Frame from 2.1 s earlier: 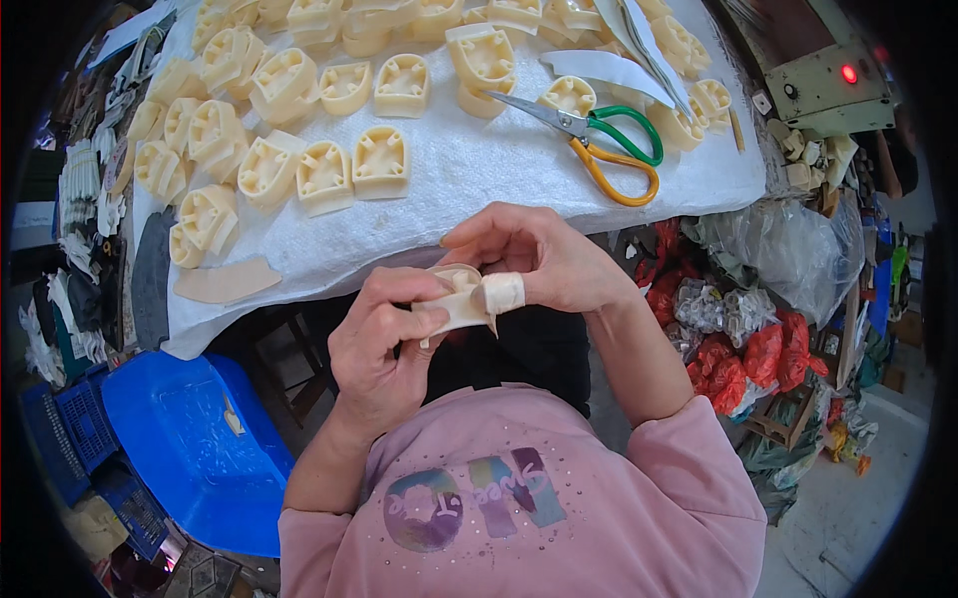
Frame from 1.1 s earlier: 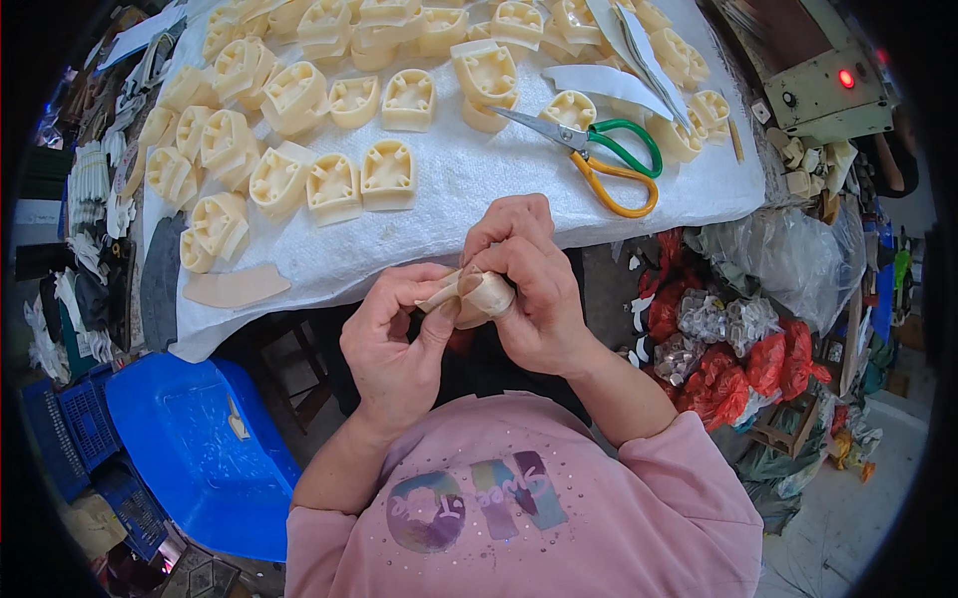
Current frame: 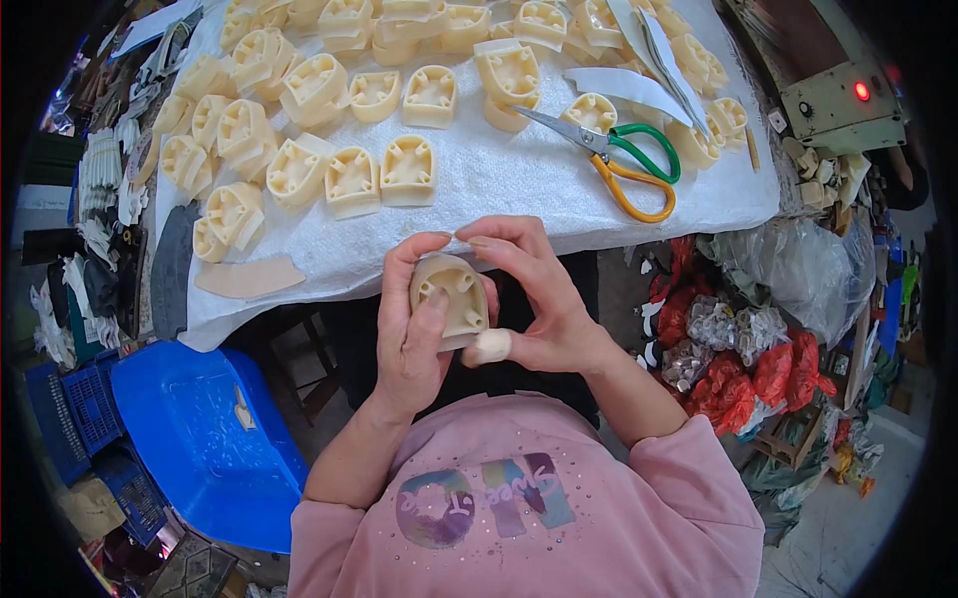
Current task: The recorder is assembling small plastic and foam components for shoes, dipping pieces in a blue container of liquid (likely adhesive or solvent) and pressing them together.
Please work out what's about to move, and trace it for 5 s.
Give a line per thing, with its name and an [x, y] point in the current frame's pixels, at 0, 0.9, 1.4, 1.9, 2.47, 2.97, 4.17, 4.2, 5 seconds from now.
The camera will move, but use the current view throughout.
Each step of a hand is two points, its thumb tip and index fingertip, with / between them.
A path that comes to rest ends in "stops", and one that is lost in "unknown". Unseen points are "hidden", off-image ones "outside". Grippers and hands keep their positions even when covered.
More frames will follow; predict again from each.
plastic shoe heel covered in beige leather: [448, 299] [441, 292] [439, 275] [469, 301] [466, 284] [449, 266] [470, 316] [469, 307] [463, 305]
left hand: [439, 298]/[444, 235] [416, 279]/[413, 224] [459, 373]/[370, 213] [473, 328]/[456, 249] [495, 291]/[442, 253] [464, 276]/[432, 250] [444, 323]/[437, 331] stops
right hand: [466, 334]/[471, 244] [469, 308]/[444, 242] [443, 321]/[450, 247] [481, 253]/[480, 259] [487, 250]/[464, 229] [471, 290]/[465, 206] [486, 257]/[449, 262] [496, 257]/[452, 256] [492, 311]/[469, 282]

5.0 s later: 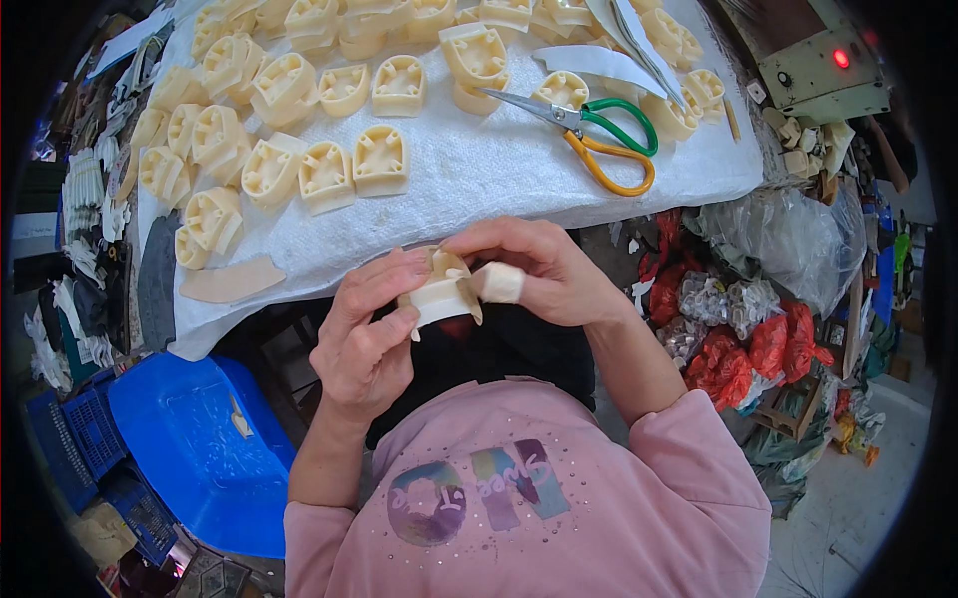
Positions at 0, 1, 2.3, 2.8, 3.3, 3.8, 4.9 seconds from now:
plastic shoe heel covered in beige leather: [440, 290] [466, 269] [414, 253] [421, 252] [433, 251] [418, 231] [429, 217]
scissors with green and yellow handles: [572, 121] [572, 121] [529, 314] [522, 315] [519, 318] [549, 258] [545, 133]
left hand: [425, 305]/[415, 310] [474, 322]/[454, 266] [431, 295]/[405, 272] [436, 295]/[412, 278] [442, 292]/[422, 274] [417, 271]/[395, 254] [415, 260]/[408, 237]
right hand: [471, 295]/[445, 267] [499, 268]/[507, 251] [529, 363]/[514, 309] [528, 361]/[508, 313] [528, 366]/[509, 324] [557, 317]/[556, 242] [515, 172]/[514, 110]

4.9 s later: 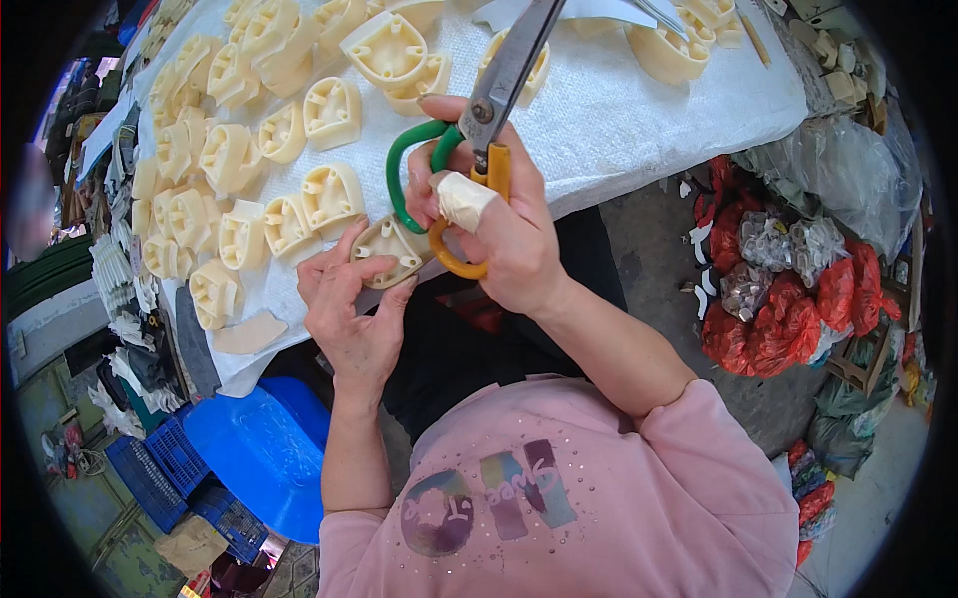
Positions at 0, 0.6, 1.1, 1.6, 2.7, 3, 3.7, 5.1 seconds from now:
plastic shoe heel covered in beige leather: [389, 251] [393, 246] [283, 347] [305, 420] [265, 453] [265, 453] hidden hidden
scissors with green and yellow handles: [482, 127] [511, 114] [532, 122] stops
curved beige leather strip: [249, 334] [249, 334] [249, 334] [249, 334] [245, 328] [245, 327] [231, 323] [267, 311]
left hand: [406, 282]/[387, 265] [401, 279]/[387, 256] [326, 365]/[307, 337] [318, 421]/[310, 419] [265, 331]/[274, 321] [267, 327]/[276, 320] [285, 343]/[268, 335] [294, 374]/[320, 319]
right hand: [453, 190]/[437, 109] [475, 179]/[447, 95] [544, 155]/[519, 94] [367, 289]/[338, 275] [289, 304]/[269, 317] [287, 297]/[265, 312] [290, 325]/[276, 316] [349, 323]/[346, 323]

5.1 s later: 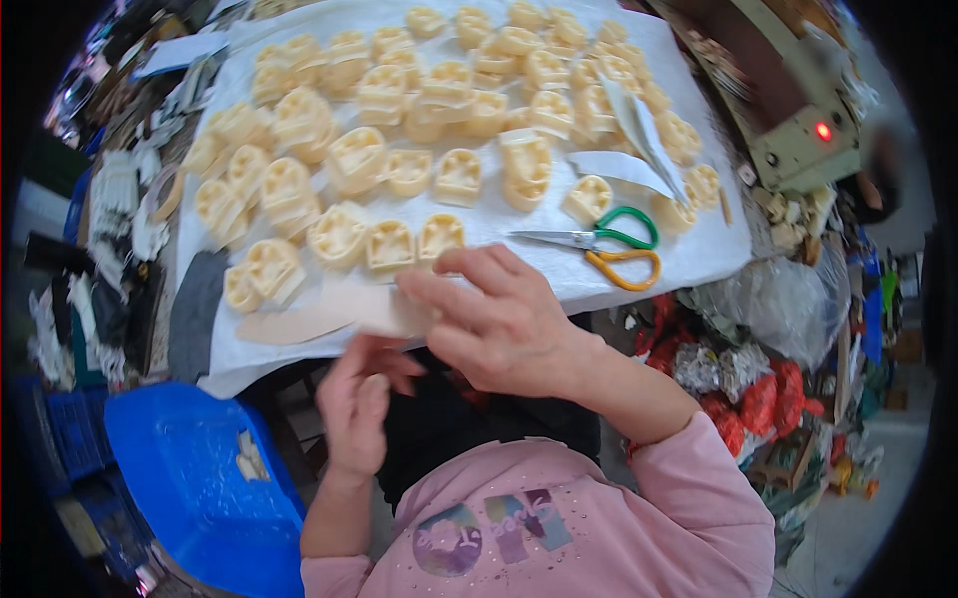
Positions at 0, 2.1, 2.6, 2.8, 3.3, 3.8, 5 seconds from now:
cream plastic shoe heel: [338, 233] [485, 365] [460, 373] [463, 368] [454, 360] [446, 334] [463, 347]
curved beige leather strip: [382, 306] [391, 331] [389, 349] [393, 347] [391, 355] [400, 330] [441, 351]
left hand: [377, 374]/[398, 337] [362, 337]/[396, 295] [365, 357]/[407, 306] [365, 358]/[411, 307] [369, 368]/[398, 312] [373, 348]/[390, 316] [429, 350]/[472, 312]
right hand: [451, 339]/[470, 333] [487, 364]/[509, 332] [472, 355]/[481, 346] [478, 349]/[481, 341] [468, 347]/[475, 329] [472, 351]/[462, 339] [490, 365]/[474, 351]

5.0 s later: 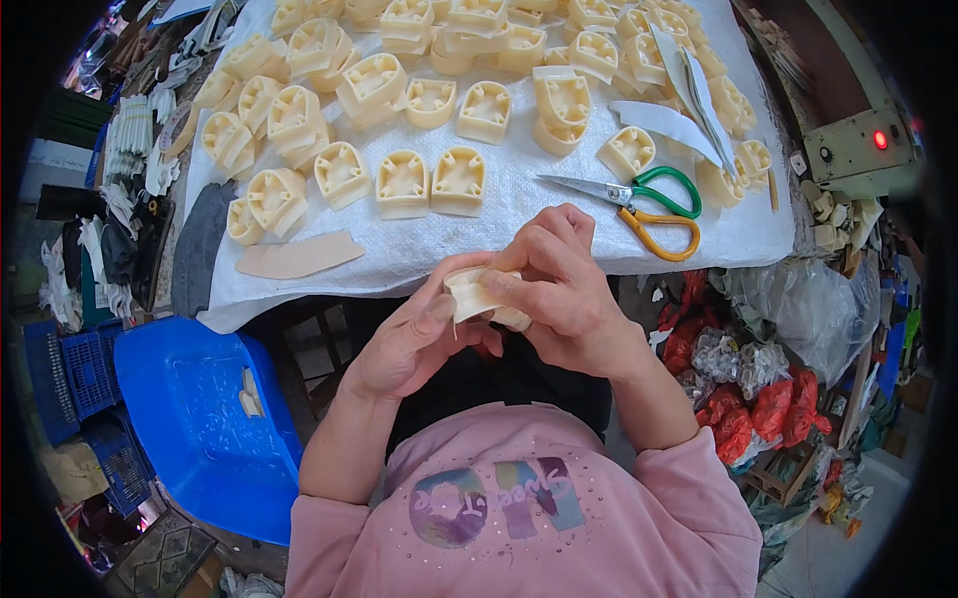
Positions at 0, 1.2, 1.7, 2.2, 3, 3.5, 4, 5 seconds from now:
cream plastic shoe heel: [476, 295] [482, 290] [491, 301] [490, 303] [491, 323] [491, 305] [488, 294] [503, 310]
curved beige leather strip: [449, 296] [463, 299] [470, 303] [475, 324] [529, 290] [525, 276] [495, 273] [510, 329]
left hand: [436, 294]/[494, 257] [441, 298]/[444, 298] [474, 312]/[463, 292] [505, 334]/[480, 322] [477, 352]/[474, 353] [479, 337]/[485, 336] [485, 323]/[491, 315] [487, 314]/[472, 303]
right hand: [505, 320]/[488, 302] [510, 307]/[500, 293] [517, 313]/[492, 291] [516, 317]/[501, 302] [564, 296]/[546, 272] [574, 267]/[544, 263] [533, 300]/[506, 264] [525, 301]/[515, 266]

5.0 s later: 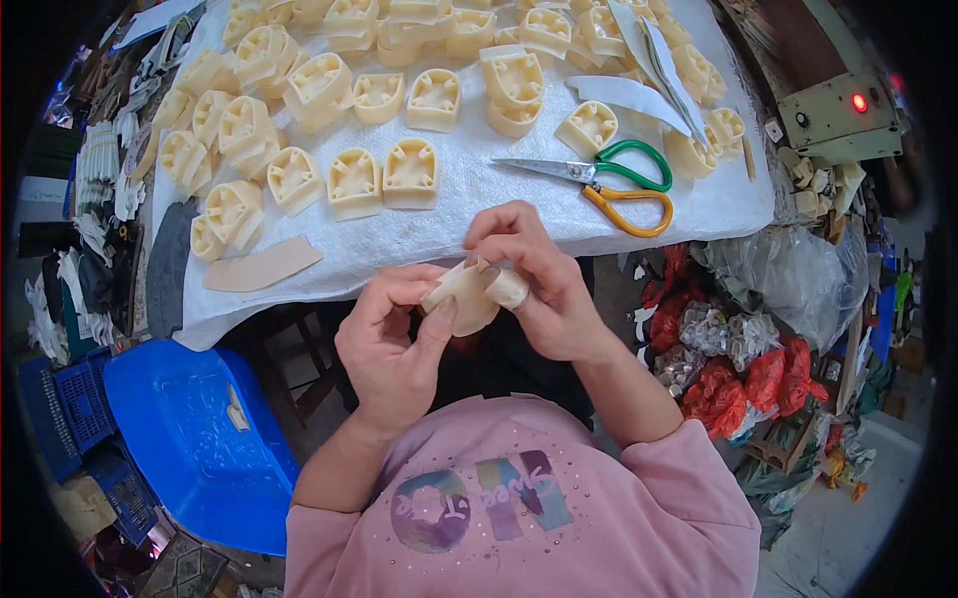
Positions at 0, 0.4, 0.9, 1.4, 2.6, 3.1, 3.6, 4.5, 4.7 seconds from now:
cream plastic shoe heel: [463, 296] [479, 294] [473, 294] [455, 305] [436, 283] [449, 273] [466, 295] [440, 265] [416, 261]
curved beige leather strip: [472, 315] [484, 313] [473, 257] [451, 266] [421, 255] [449, 262] [475, 321] [437, 228] [417, 221]
left hand: [446, 302]/[430, 292] [462, 299]/[454, 283] [465, 317]/[455, 313] [440, 298]/[466, 230] [411, 284]/[406, 224] [506, 360]/[406, 210] [454, 324]/[435, 250] [471, 279]/[404, 261] [453, 275]/[378, 255]
right hand: [486, 285]/[471, 250] [486, 272]/[490, 263] [503, 307]/[474, 230] [471, 345]/[472, 252] [468, 289]/[438, 236] [452, 315]/[456, 246] [484, 257]/[464, 250] [458, 265]/[449, 203] [432, 276]/[426, 197]

